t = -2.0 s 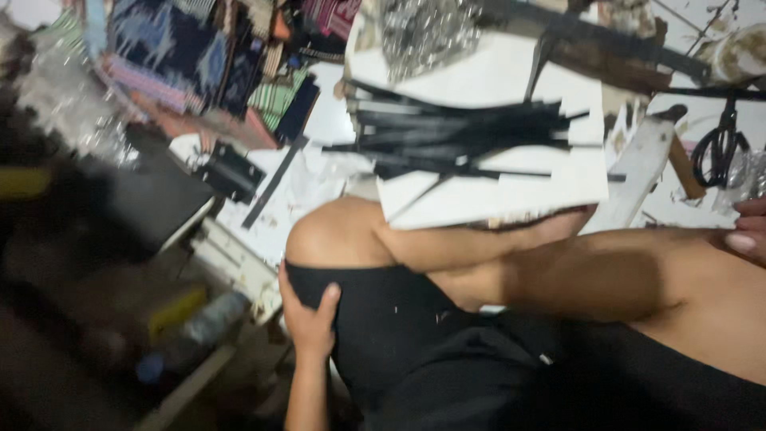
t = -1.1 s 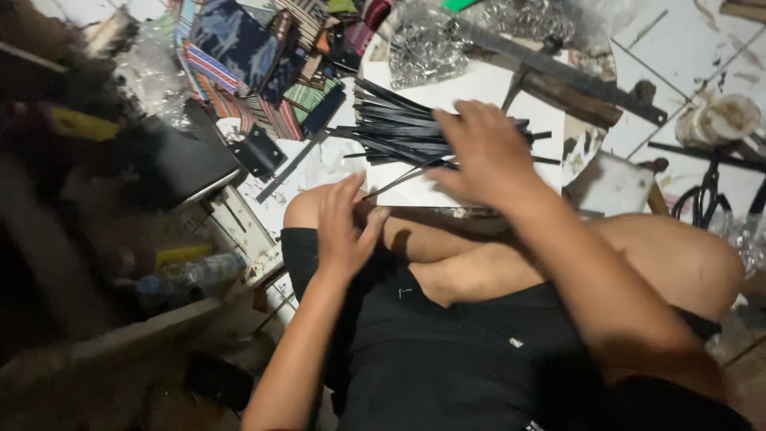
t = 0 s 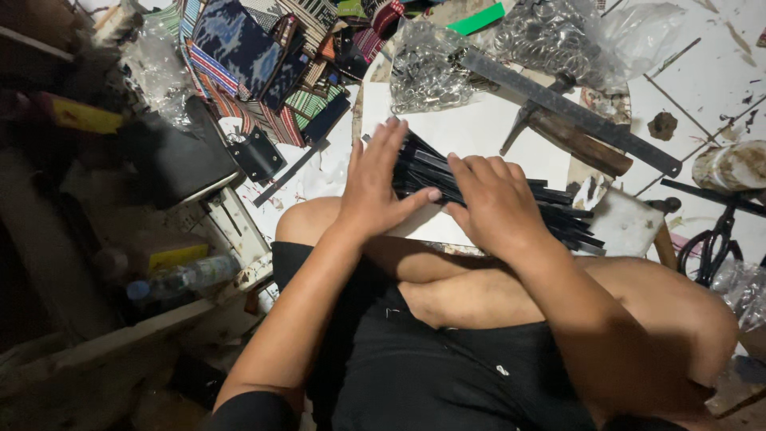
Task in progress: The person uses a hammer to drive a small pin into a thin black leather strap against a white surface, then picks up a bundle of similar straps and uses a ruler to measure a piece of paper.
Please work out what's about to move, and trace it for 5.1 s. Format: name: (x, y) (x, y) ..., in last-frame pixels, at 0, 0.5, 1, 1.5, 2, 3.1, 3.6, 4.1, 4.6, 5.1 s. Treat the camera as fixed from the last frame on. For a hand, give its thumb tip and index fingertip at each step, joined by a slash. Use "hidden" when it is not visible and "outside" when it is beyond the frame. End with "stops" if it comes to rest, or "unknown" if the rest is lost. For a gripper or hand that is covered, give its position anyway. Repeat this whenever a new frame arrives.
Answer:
small white piece of paper: hidden hidden hidden hidden hidden outside outside (405, 199) (433, 180) (512, 216)
steel ruler: (570, 111) (570, 111) (570, 111) (570, 111) (570, 111) (570, 111) (570, 111) (567, 107) (593, 33) (621, 95)
left hand: (440, 199)/(401, 127) (442, 212)/(429, 135) (443, 214)/(435, 148) (430, 204)/(433, 167) (390, 205)/(389, 177) (324, 233)/(313, 216) (371, 238)/(357, 208) (383, 206)/(374, 195) (418, 195)/(410, 169) (486, 222)/(487, 199)
right hand: (453, 213)/(453, 166) (452, 213)/(451, 165) (459, 211)/(456, 170) (454, 216)/(461, 177) (481, 193)/(487, 199) outside outside (542, 127)/(550, 104) (618, 108)/(626, 96) (556, 195)/(554, 202)

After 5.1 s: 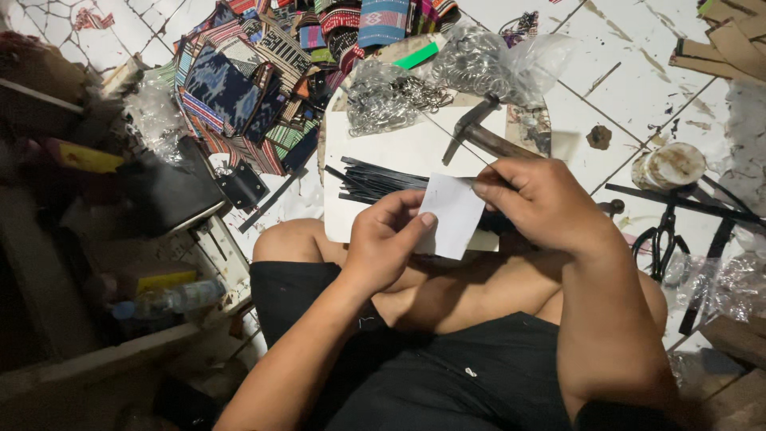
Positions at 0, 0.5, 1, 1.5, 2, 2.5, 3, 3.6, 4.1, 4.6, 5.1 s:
small white piece of paper: (449, 217) (401, 215) (404, 267) (405, 271) (408, 291) (411, 281) (383, 188) (348, 176) (355, 166) stops
steel ruler: (525, 112) (553, 161) (528, 189) (523, 191) (525, 203) (534, 213) (490, 235) (410, 264) stops
left hand: (429, 224)/(429, 205) (382, 214)/(387, 200) (400, 253)/(410, 239) (404, 262)/(419, 239) (400, 285)/(425, 260) (404, 280)/(425, 256) (351, 188)/(362, 194) (376, 193)/(380, 225) (375, 186)/(381, 205) (376, 186)/(376, 202) (382, 191)/(379, 199)
right hand: (479, 195)/(480, 202) (540, 165)/(537, 157) (486, 216)/(496, 211) (484, 224)/(495, 220) (465, 248)/(479, 235) (443, 271)/(441, 258) (449, 227)/(442, 220) (397, 230)/(400, 223) (399, 230)/(407, 225) (396, 230)/(405, 224) (394, 234)/(401, 227)

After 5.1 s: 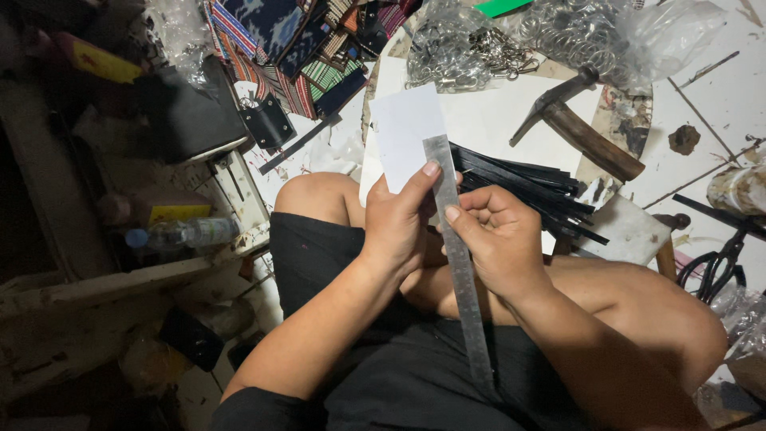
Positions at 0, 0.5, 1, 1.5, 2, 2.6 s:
small white piece of paper: (409, 135) (408, 135) (408, 135) (407, 136) (386, 132) (252, 136)
steel ruler: (458, 259) (457, 256) (455, 254) (454, 256) (441, 249) (292, 245)
left hand: (442, 168)/(434, 176) (445, 166)/(432, 175) (451, 163)/(434, 177) (448, 165)/(433, 178) (423, 177)/(405, 177) (289, 189)/(272, 185)
right hand: (443, 218)/(452, 212) (445, 218)/(452, 211) (446, 219)/(454, 210) (446, 218)/(454, 212) (433, 228)/(440, 222) outside

